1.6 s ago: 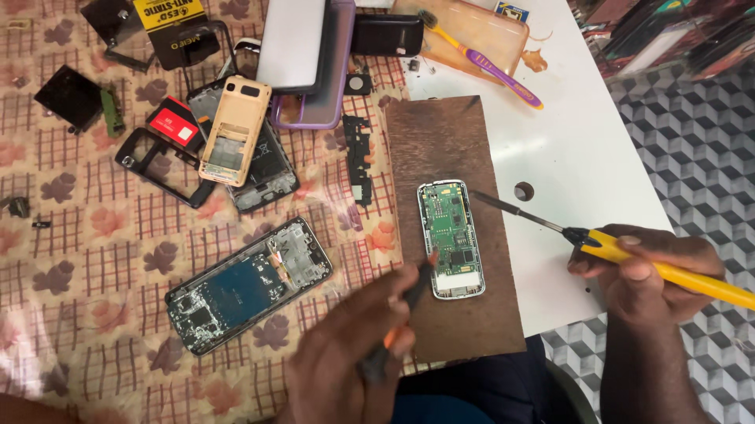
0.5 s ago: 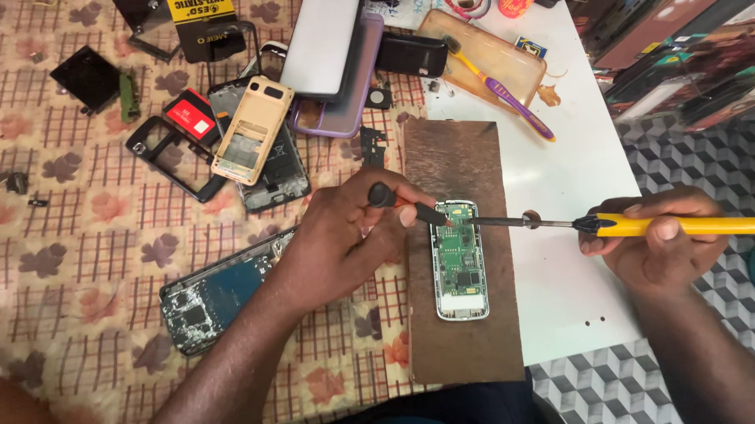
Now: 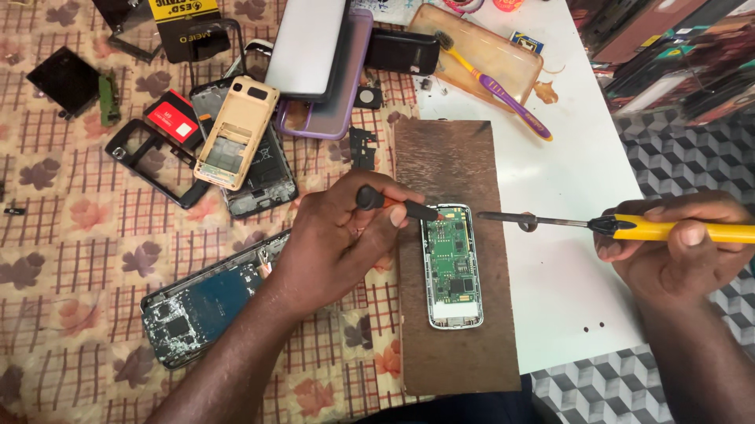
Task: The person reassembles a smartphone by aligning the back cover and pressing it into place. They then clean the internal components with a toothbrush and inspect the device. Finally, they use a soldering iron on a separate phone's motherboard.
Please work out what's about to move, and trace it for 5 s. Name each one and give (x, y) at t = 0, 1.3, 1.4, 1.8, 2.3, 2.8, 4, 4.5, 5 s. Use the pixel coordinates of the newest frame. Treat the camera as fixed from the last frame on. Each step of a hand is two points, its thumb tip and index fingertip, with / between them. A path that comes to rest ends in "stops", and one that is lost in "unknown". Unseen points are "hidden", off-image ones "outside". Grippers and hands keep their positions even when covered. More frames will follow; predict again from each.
yellow soldering iron: (631, 227) (603, 238) (603, 239) (607, 242) (612, 243) (606, 246) stops
black and orange screwdriver: (398, 205) (409, 216) (409, 216) (409, 217) (408, 216) (408, 218) (407, 218) (395, 203) (393, 204)
left hand: (402, 212)/(411, 202) (411, 226)/(412, 208) (413, 226)/(412, 207) (414, 228)/(412, 205) (412, 226)/(412, 205) (412, 228)/(411, 209) (411, 227)/(412, 210) (395, 210)/(399, 198) (400, 220)/(396, 196)
right hand: (690, 226)/(665, 215) (647, 243)/(639, 229) (646, 244)/(636, 229) (652, 249)/(641, 227) (658, 253)/(651, 229) (652, 254)/(644, 231) (644, 252)/(636, 235) (642, 249)/(629, 237) (649, 265)/(642, 238)

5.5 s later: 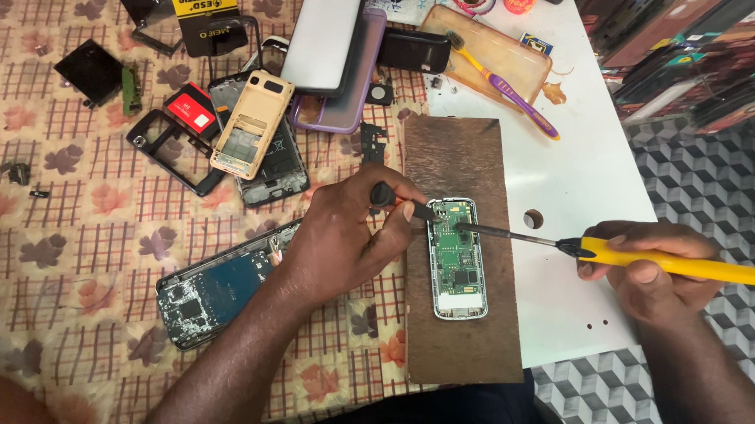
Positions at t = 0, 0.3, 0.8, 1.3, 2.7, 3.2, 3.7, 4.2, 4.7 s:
yellow soldering iron: (599, 251) (591, 251) (591, 250) (594, 245) (605, 258) (600, 256) (604, 255) (584, 244) (584, 247)
right hand: (646, 271)/(626, 248) (630, 272)/(613, 246) (631, 272)/(614, 246) (631, 267)/(618, 243) (645, 279)/(628, 258) (634, 268)/(619, 253) (643, 270)/(627, 253) (616, 267)/(603, 245) (617, 265)/(608, 243)

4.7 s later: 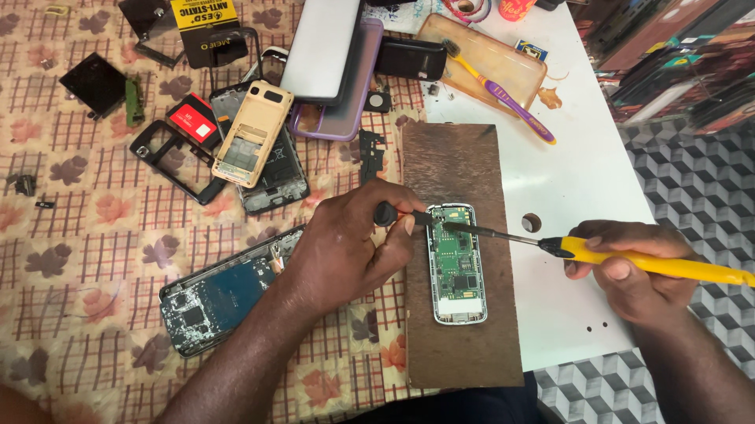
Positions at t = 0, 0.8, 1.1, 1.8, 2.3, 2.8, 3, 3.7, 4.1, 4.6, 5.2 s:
right hand: (614, 267)/(605, 246) (618, 271)/(607, 250) (621, 270)/(606, 249) (618, 268)/(608, 249) (613, 273)/(604, 252) (618, 273)/(606, 252) (611, 275)/(599, 253) (609, 277)/(595, 255) (604, 275)/(590, 254) stops

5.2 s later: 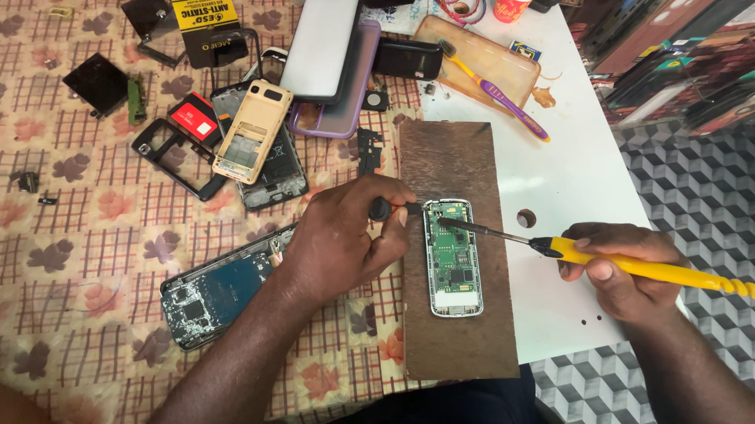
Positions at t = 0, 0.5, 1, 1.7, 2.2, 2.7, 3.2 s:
yellow soldering iron: (570, 250) (570, 253) (575, 256) (603, 262) (599, 250) (599, 244) (586, 241)
black and orange screwdriver: (398, 208) (397, 209) (406, 215) (416, 236) (418, 236) (411, 226) (415, 218)
left hand: (401, 216)/(400, 195) (402, 216)/(401, 194) (412, 223)/(405, 198) (421, 243)/(419, 219) (428, 248)/(424, 220) (420, 235)/(413, 212) (424, 225)/(412, 204)
right hand: (595, 266)/(583, 245) (595, 266)/(584, 247) (597, 270)/(586, 252) (643, 275)/(624, 255) (639, 265)/(632, 246) (634, 257)/(631, 240) (621, 257)/(615, 237)

